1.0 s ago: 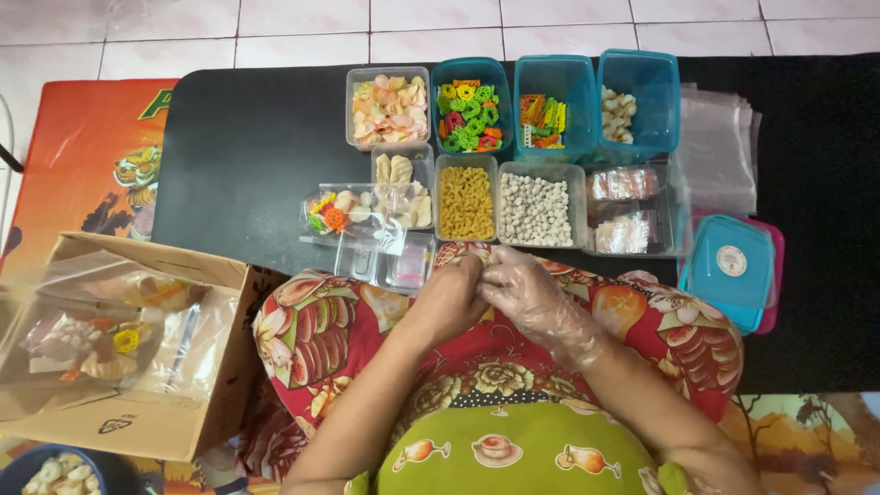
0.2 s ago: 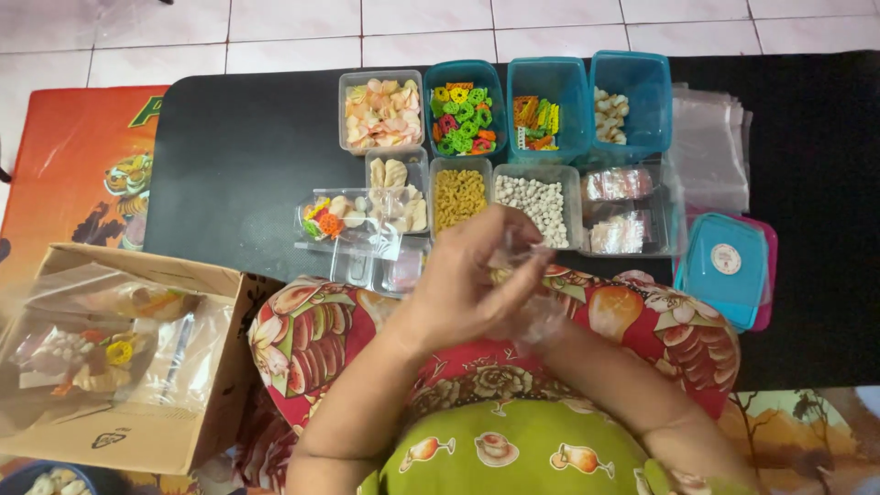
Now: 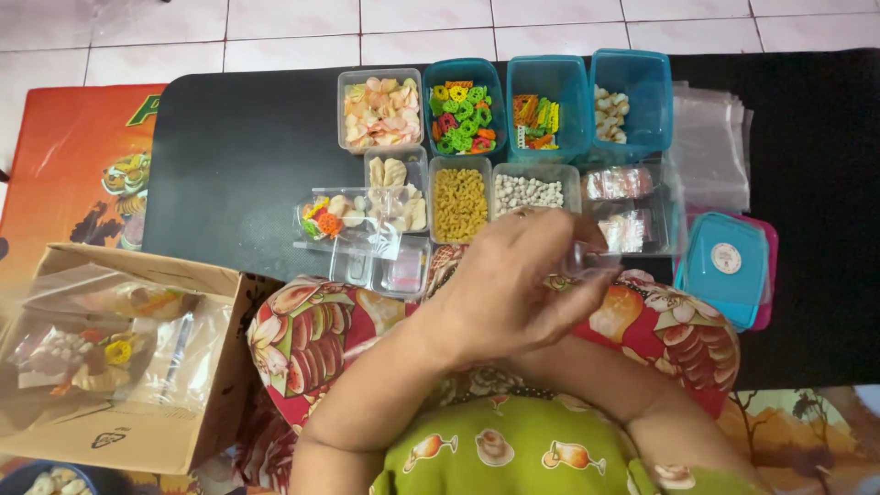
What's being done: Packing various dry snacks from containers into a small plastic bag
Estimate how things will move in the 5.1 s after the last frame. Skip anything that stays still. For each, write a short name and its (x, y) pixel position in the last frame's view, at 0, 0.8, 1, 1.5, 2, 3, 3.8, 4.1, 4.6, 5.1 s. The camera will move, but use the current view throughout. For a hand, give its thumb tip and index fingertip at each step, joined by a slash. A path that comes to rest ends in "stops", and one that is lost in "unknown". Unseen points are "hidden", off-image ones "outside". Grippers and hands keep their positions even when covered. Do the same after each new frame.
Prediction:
small clear plastic bag: (587, 260) (570, 236) (490, 230) (456, 256) (474, 237) (518, 203) (518, 200) (518, 202) (519, 200) (513, 209)
handful of small white round snacks: hidden hidden hidden hidden hidden (524, 188) (521, 193) (518, 198) (517, 200) (511, 218)
left hand: (608, 276)/(595, 252) (598, 245)/(573, 221) (513, 243)/(497, 229) (476, 270)/(462, 270) (489, 249)/(478, 243) (532, 213)/(517, 205) (535, 207)/(515, 200) (534, 207)/(518, 201) (540, 212)/(524, 197) (507, 199)/(511, 199)
right hand: (479, 249)/(468, 242) (461, 248)/(453, 242) (461, 245)/(453, 240) (505, 226)/(519, 214) (530, 209)/(525, 199) (532, 194)/(510, 185) (521, 195)/(514, 191) (515, 195)/(513, 192) (522, 198)/(521, 192) (527, 195)/(524, 188)

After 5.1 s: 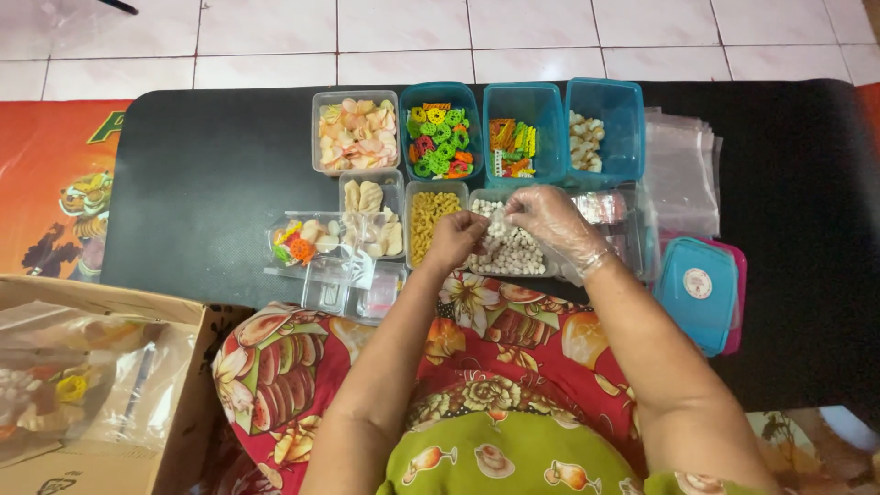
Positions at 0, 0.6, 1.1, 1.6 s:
small clear plastic bag: (490, 234) (472, 229) (485, 233) (473, 236)
left hand: (484, 223)/(488, 222) (475, 224)/(473, 215) (497, 240)/(483, 233) (497, 236)/(472, 223)
right hand: (503, 221)/(500, 214) (508, 223)/(506, 220) (481, 227)/(479, 217) (503, 217)/(517, 228)

